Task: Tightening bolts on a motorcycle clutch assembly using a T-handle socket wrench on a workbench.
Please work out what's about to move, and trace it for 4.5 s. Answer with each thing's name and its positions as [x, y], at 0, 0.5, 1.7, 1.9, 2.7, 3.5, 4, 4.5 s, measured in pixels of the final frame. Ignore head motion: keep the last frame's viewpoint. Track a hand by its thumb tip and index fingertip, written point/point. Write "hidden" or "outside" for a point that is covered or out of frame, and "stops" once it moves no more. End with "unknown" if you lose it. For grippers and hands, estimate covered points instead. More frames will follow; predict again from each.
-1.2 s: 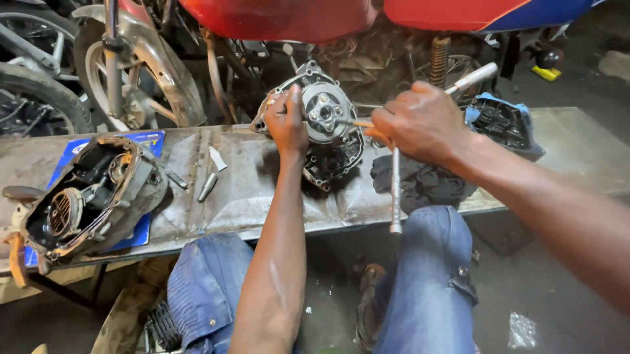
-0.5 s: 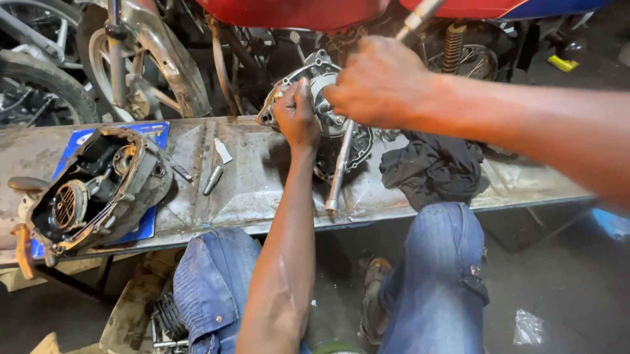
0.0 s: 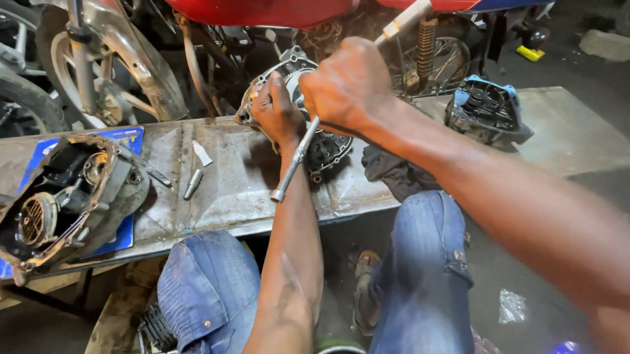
Y-shaped metal socket wrench: [330, 100] [323, 105] [384, 144] [375, 141] [394, 135] stops
engine crankcase with clutch assembly: [307, 118] [308, 117] [312, 111] [310, 110] [311, 109] [310, 113] [298, 113] [295, 108]
left hand: [272, 77]/[286, 103] [270, 78]/[285, 96] [293, 103]/[284, 90] [286, 99]/[281, 90] [282, 98]/[282, 96] [286, 105]/[277, 90] [257, 82]/[267, 74] [258, 68]/[262, 68]
right hand: [321, 90]/[326, 103] [313, 90]/[317, 97] [388, 133]/[383, 134] [357, 126]/[354, 108] [391, 105]/[389, 102] [356, 111]/[352, 112] [338, 128]/[330, 133] [334, 129]/[335, 127]

